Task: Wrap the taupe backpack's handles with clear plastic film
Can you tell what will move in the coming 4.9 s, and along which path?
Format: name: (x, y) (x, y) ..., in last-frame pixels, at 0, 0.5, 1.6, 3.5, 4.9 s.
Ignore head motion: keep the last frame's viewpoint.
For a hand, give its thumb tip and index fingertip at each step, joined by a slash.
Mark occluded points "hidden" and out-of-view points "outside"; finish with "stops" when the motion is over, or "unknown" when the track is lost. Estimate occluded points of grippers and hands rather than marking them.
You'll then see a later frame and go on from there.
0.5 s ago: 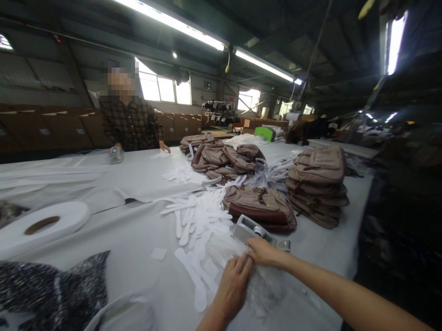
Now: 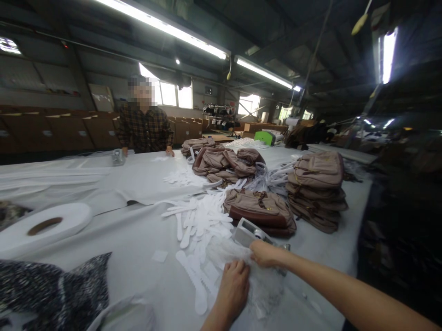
bundle of clear plastic film: (251, 278) (252, 274) (249, 282) (218, 255) (250, 275)
left hand: (247, 281)/(252, 277) (247, 280)/(251, 277) (252, 278)/(255, 264) (244, 252)/(243, 232) (236, 256)/(227, 241)
right hand: (249, 261)/(254, 260) (260, 251)/(263, 250) (257, 257)/(256, 256) (249, 251)/(243, 255) (289, 260)/(284, 264)

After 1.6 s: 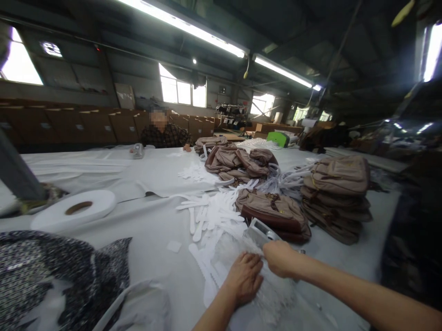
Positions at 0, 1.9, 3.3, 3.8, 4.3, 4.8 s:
bundle of clear plastic film: (259, 283) (226, 255) (258, 278) (263, 268) (262, 262) (265, 262)
piece of clear plastic film: hidden hidden (268, 259) (268, 255) (273, 251) hidden
left hand: (263, 279)/(267, 266) (255, 252)/(255, 232) (247, 255)/(238, 239) (249, 256)/(239, 244) (240, 255)/(235, 243) (233, 253)/(235, 242)
right hand: (269, 259)/(268, 257) (262, 252)/(255, 255) (309, 265)/(302, 269) (304, 248)/(298, 249) (316, 225)/(317, 230) (343, 171)/(360, 179)

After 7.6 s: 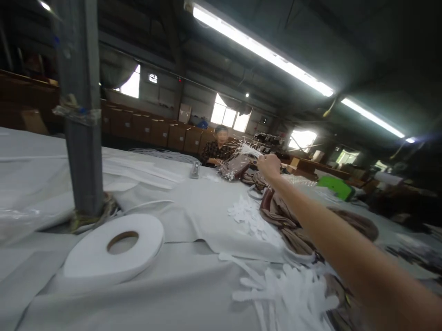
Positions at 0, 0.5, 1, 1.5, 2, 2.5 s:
piece of clear plastic film: (238, 161) (225, 185) (216, 202) (216, 202) hidden hidden
right hand: (259, 158)/(258, 165) (234, 206)/(236, 206) outside unknown

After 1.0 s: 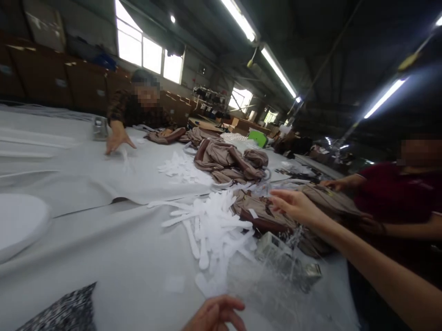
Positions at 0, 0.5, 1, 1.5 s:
bundle of clear plastic film: (269, 290) (286, 293) (304, 295) (255, 281)
right hand: (270, 198)/(266, 193) (319, 233)/(315, 249) (302, 249)/(289, 240) (244, 307)/(241, 297)

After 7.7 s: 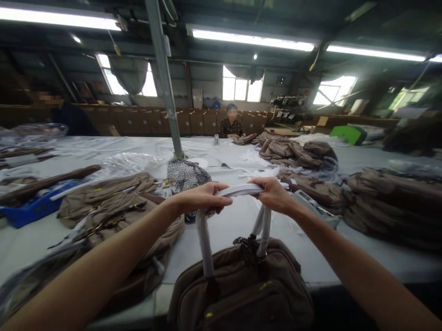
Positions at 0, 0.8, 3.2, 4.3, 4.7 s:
taupe backpack with white-wrapped handles: (240, 290) (240, 289) (231, 205) (221, 224) (227, 223)
white paper strip: hidden hidden (281, 175) (240, 201) (246, 184)
left hand: (234, 203)/(234, 202) (253, 176)/(236, 189) (234, 182)/(227, 194) (244, 191)/(235, 200) (244, 182)/(238, 194)
right hand: (253, 193)/(246, 193) (245, 197)/(239, 177) (274, 173)/(271, 178) (243, 203)/(240, 205) (244, 185)/(239, 194)

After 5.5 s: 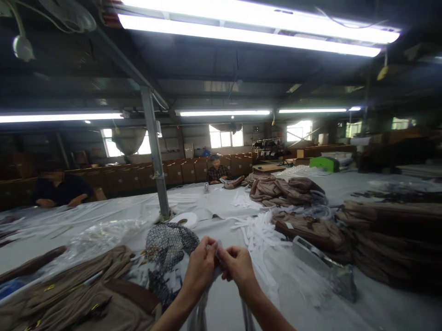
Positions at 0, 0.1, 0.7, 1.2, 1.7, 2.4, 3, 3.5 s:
taupe backpack with white-wrapped handles: (220, 317) (222, 317) (229, 301) (228, 304) (227, 295) (225, 305) outside outside
white paper strip: (218, 250) (220, 250) (224, 247) (227, 245) (228, 241) (224, 233) (216, 243) (215, 247)
left hand: (218, 243)/(218, 250) (219, 244)/(220, 252) (226, 244)/(226, 254) (230, 236)/(223, 240) (229, 232)/(224, 237) (224, 225)/(223, 230) (212, 228)/(211, 230) (208, 287)/(206, 304)
right hand: (218, 244)/(221, 259) (219, 245)/(223, 259) (226, 243)/(226, 254) (229, 240)/(230, 239) (226, 240)/(227, 242) (222, 256)/(218, 246) (231, 275)/(232, 274) (237, 312)/(242, 313)

